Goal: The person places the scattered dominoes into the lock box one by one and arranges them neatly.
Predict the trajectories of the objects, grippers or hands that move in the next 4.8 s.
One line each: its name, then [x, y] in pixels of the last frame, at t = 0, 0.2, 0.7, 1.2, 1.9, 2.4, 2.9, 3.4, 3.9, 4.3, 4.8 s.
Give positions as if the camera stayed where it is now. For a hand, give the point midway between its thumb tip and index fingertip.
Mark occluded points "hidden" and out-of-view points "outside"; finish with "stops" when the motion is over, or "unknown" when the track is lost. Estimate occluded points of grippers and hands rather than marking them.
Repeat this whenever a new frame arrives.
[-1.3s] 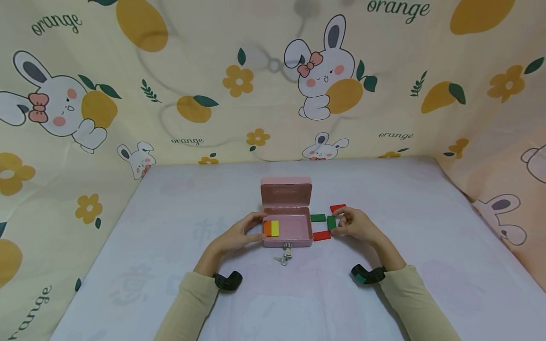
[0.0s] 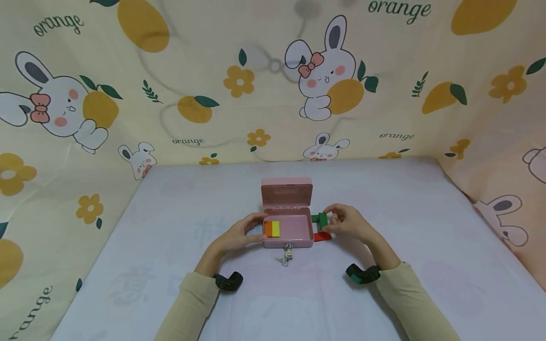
green domino: [322, 220] [321, 219] [317, 219] [313, 217] [306, 218] [300, 218] [294, 220] [290, 221] [284, 222] stops
right hand: [331, 222] [329, 221] [326, 220] [321, 220] [314, 221] [308, 221] [302, 221] [297, 223] [291, 224] stops

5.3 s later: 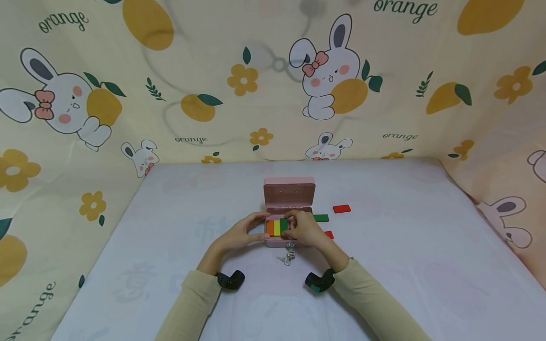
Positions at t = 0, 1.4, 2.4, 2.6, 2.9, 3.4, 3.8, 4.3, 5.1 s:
right hand: [290, 226] [290, 228] [293, 225] [294, 226] [300, 225] [314, 223] [323, 225] [333, 229] [334, 236]

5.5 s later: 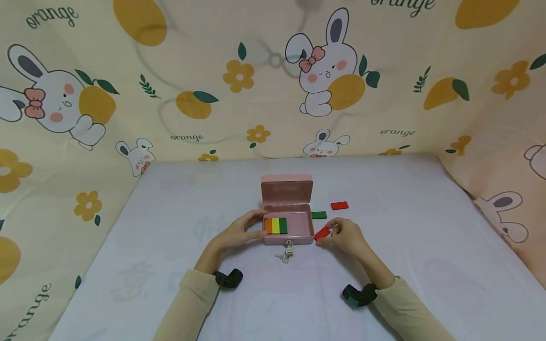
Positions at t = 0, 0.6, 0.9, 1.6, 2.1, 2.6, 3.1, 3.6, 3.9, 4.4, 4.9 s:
red domino: [322, 233] [323, 232] [323, 232] [323, 232] [324, 233] [322, 230] [323, 225] [320, 220] [317, 219] [311, 218] [305, 219]
right hand: [329, 234] [330, 231] [331, 232] [332, 232] [333, 231] [332, 229] [332, 225] [331, 221] [326, 220] [320, 218] [313, 218]

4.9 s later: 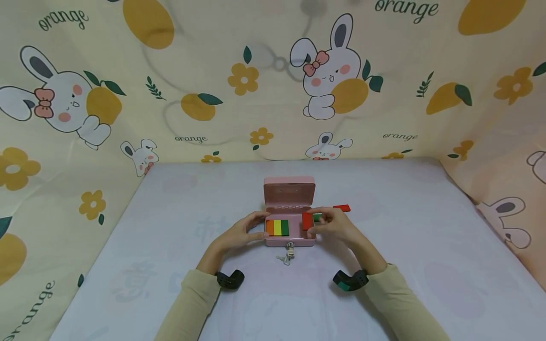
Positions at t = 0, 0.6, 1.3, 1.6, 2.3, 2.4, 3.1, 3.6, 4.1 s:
red domino: [307, 221] [300, 224] [296, 226] stops
right hand: [315, 221] [309, 223] [304, 226] [303, 226] [304, 228] [304, 228] [303, 228] [304, 226] [313, 220]

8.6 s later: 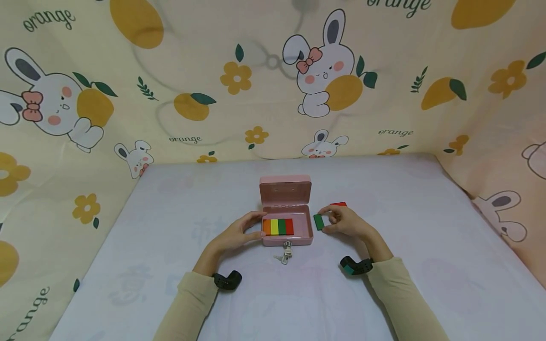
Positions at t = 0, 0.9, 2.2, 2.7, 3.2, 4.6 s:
green domino: [319, 222] [318, 221] [315, 216] [311, 218] [308, 218] [301, 223]
right hand: [328, 222] [328, 220] [324, 218] [321, 219] [317, 220] [309, 224]

